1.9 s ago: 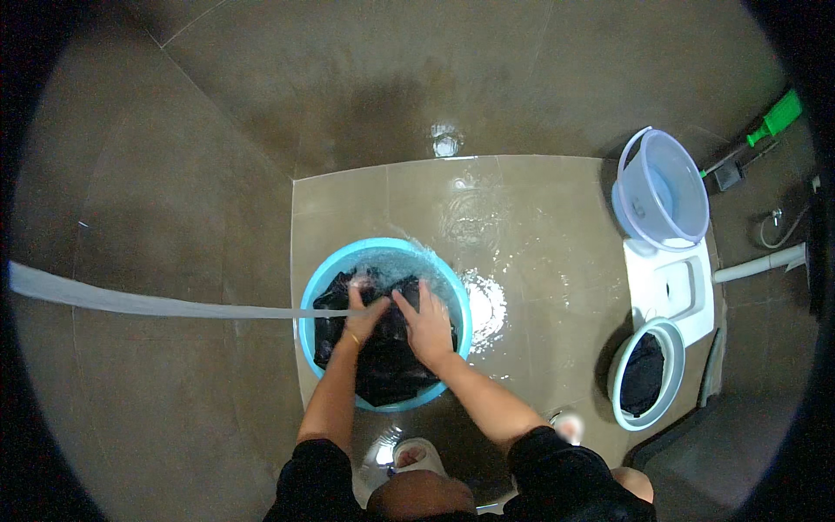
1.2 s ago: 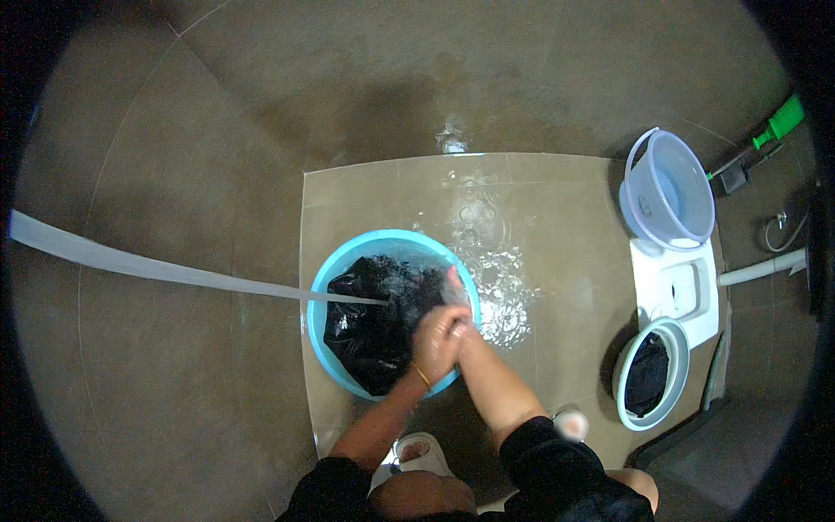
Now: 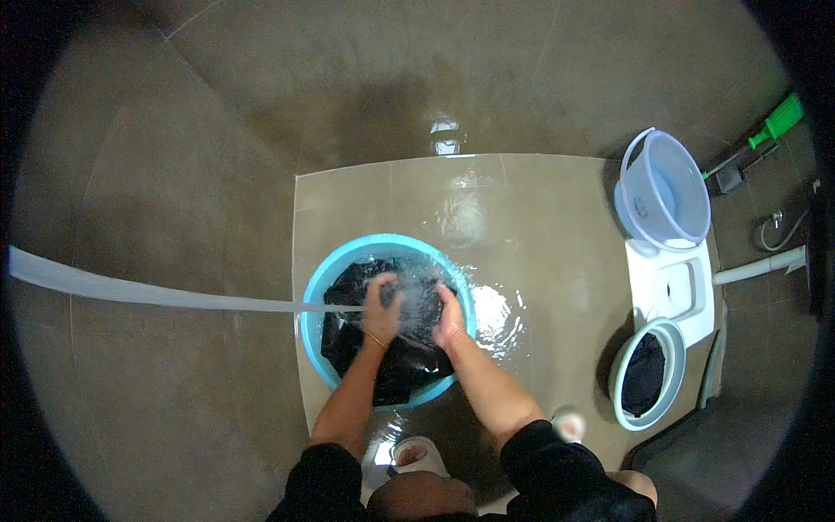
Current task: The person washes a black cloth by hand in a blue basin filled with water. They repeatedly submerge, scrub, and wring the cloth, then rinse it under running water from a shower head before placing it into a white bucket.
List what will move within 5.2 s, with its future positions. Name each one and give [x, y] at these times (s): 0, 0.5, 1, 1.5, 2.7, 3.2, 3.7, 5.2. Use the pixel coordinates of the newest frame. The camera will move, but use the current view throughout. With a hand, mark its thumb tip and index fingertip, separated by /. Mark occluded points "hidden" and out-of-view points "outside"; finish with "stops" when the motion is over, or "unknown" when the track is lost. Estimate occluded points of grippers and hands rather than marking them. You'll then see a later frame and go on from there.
black cloth: [398, 334] [379, 326] [381, 347] [404, 323] [404, 360] [416, 352] [407, 334] [434, 330]
left hand: [406, 299]/[400, 284] [436, 284]/[431, 296] [397, 300]/[383, 286] [358, 288]/[357, 272] [366, 315]/[374, 302] [366, 362]/[346, 314] [318, 358]/[276, 313] [361, 340]/[337, 293]
right hand: [440, 282]/[420, 284] [444, 292]/[430, 294] [417, 321]/[403, 300] [493, 255]/[480, 255] [416, 403]/[441, 298] [494, 340]/[470, 354] [463, 309]/[468, 267] [562, 290]/[524, 316]

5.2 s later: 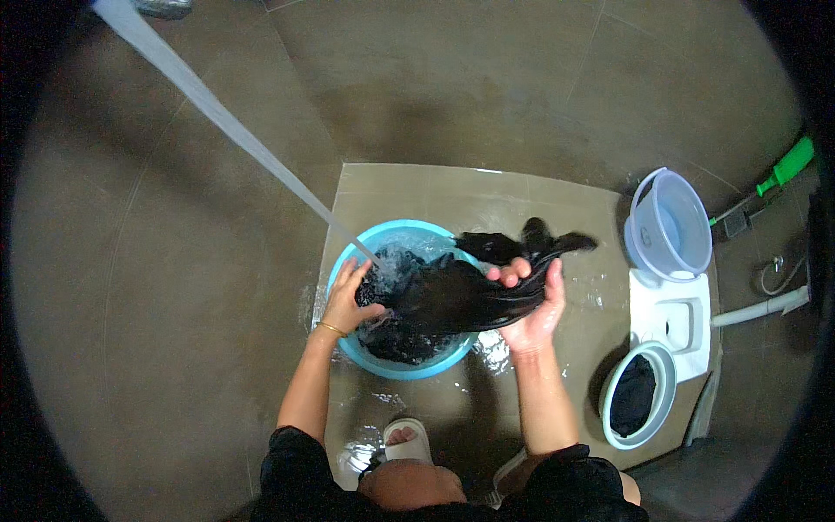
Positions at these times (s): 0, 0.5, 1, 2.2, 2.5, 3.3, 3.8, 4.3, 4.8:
black cloth: [450, 296] [457, 291] [451, 288] [492, 293] [446, 313] [422, 305] [444, 308] [455, 301] [436, 294]
left hand: [378, 310]/[366, 262] [413, 310]/[397, 286] [348, 283]/[355, 269] [404, 295]/[413, 302] [327, 288]/[357, 303] [419, 328]/[410, 301] [432, 344]/[422, 280] [466, 333]/[435, 279] [467, 309]/[460, 304]
right hand: [561, 261]/[530, 274] [507, 287]/[516, 279] [540, 286]/[533, 277] [570, 279]/[549, 255] [554, 260]/[544, 259] [440, 311]/[450, 298] [484, 287]/[466, 285] [496, 273]/[486, 277] [470, 299]/[473, 304]

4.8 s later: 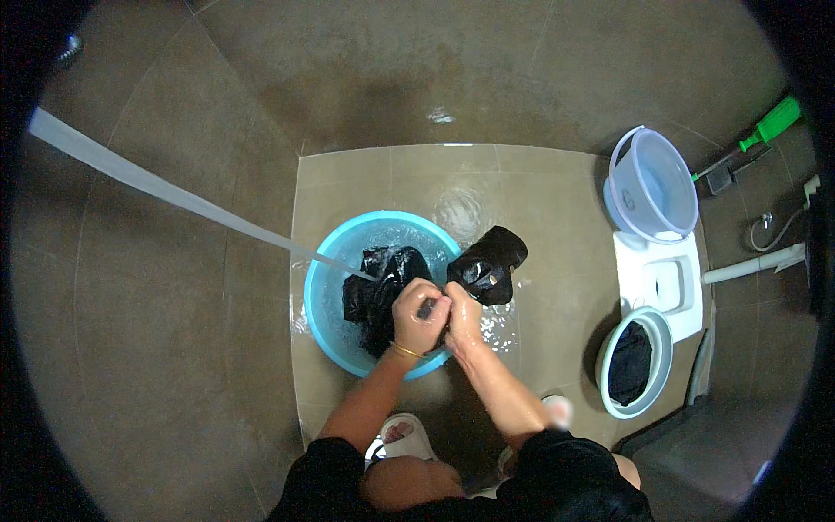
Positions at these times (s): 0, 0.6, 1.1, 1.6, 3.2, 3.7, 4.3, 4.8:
black cloth: [411, 287] [433, 273] [418, 304] [419, 299] [418, 318] [416, 306] [417, 295] [409, 297]
left hand: [446, 300]/[437, 296] [485, 295]/[480, 243] [373, 288]/[358, 287] [368, 289]/[339, 267] [406, 289]/[402, 289] [401, 348]/[374, 302] [353, 309]/[361, 294] [360, 331]/[345, 296]
right hand: [448, 287]/[451, 293] [440, 340]/[439, 302] [425, 281]/[416, 277] [447, 288]/[445, 275] [434, 289]/[414, 290] [422, 283]/[444, 284] [424, 276]/[427, 272] [421, 269]/[415, 270]

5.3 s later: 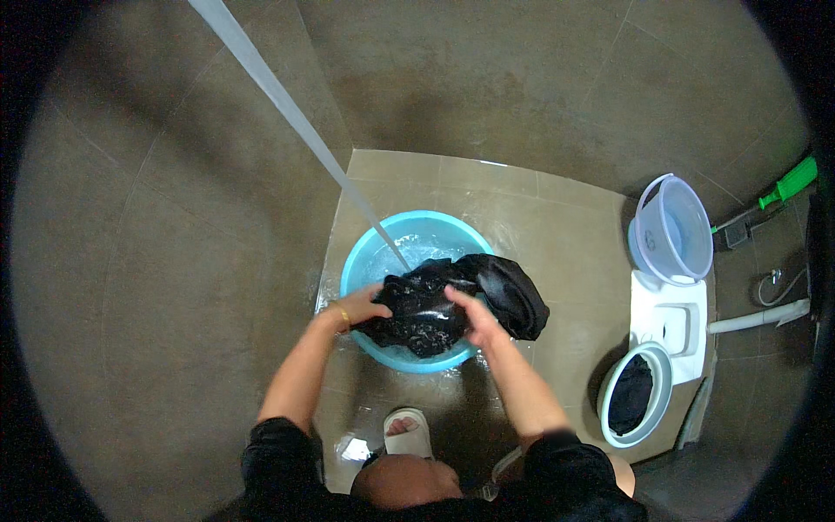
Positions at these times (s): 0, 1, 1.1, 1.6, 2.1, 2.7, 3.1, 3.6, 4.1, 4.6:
black cloth: [437, 303] [427, 299] [441, 295] [467, 307] [452, 310] [452, 322] [470, 301] [455, 313] [444, 319] [499, 304]
left hand: [390, 313]/[396, 294] [337, 305]/[339, 257] [340, 302]/[351, 265] [370, 316]/[355, 310] [328, 288]/[328, 283] [442, 261]/[447, 250] [408, 327]/[392, 329] [347, 328]/[346, 333] [397, 320]/[394, 325] [412, 304]/[408, 260]
right hand: [450, 289]/[441, 291] [490, 291]/[493, 271] [526, 287]/[517, 271] [531, 305]/[547, 290] [592, 311]/[580, 302] [448, 296]/[455, 265] [504, 236]/[492, 242] [550, 230]/[545, 246] [455, 295]/[450, 279] [448, 309]/[433, 280]

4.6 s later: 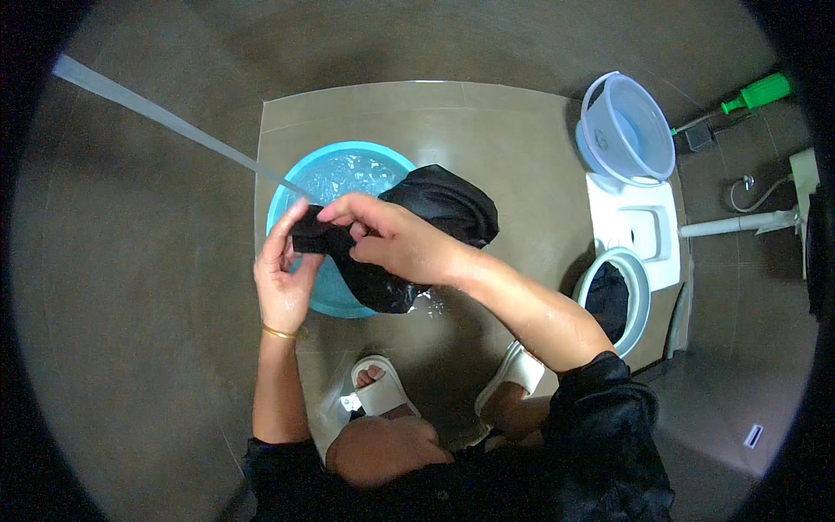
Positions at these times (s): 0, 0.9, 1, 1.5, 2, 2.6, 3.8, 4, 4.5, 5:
black cloth: [415, 228] [400, 250] [385, 242] [357, 222] [327, 293] [333, 211] [191, 275] [232, 222] [361, 237] [346, 242]
left hand: [322, 250]/[301, 203] [258, 260]/[249, 252] [235, 253]/[225, 247] [107, 227]/[93, 218] [70, 226]/[58, 222] [124, 281]/[108, 277] [73, 366]/[64, 352] [119, 307]/[104, 299] [363, 245]/[351, 237] [328, 248]/[319, 233]
right hand: [357, 247]/[331, 218] [498, 270]/[499, 256] [545, 202]/[553, 198] [497, 229]/[494, 189] [419, 336]/[403, 288] [510, 201]/[512, 187] [393, 182]/[387, 176] [443, 104]/[445, 103] [375, 237]/[368, 225] [337, 240]/[325, 218]

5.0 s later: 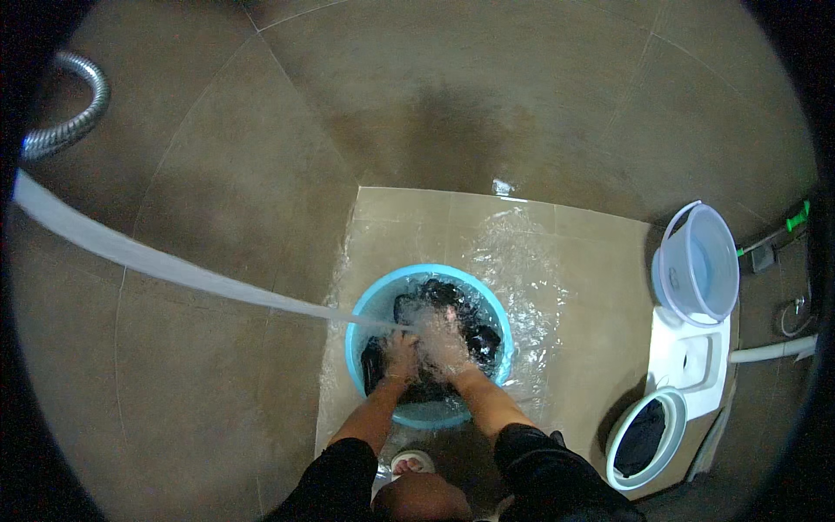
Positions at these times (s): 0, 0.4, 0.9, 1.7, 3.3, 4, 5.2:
black cloth: [431, 347] [451, 341] [456, 337] [449, 357] [441, 359] [443, 363] [345, 337]
left hand: [411, 345]/[407, 329] [374, 316]/[371, 311] [341, 335]/[340, 323] [439, 337]/[424, 321] [473, 396]/[475, 374] [412, 348]/[417, 335] [146, 332]/[99, 256]
right hand: [424, 346]/[417, 323] [520, 293]/[516, 296] [575, 311]/[571, 307] [447, 327]/[450, 315] [464, 374]/[468, 356] [479, 398]/[476, 380] [515, 0]/outside

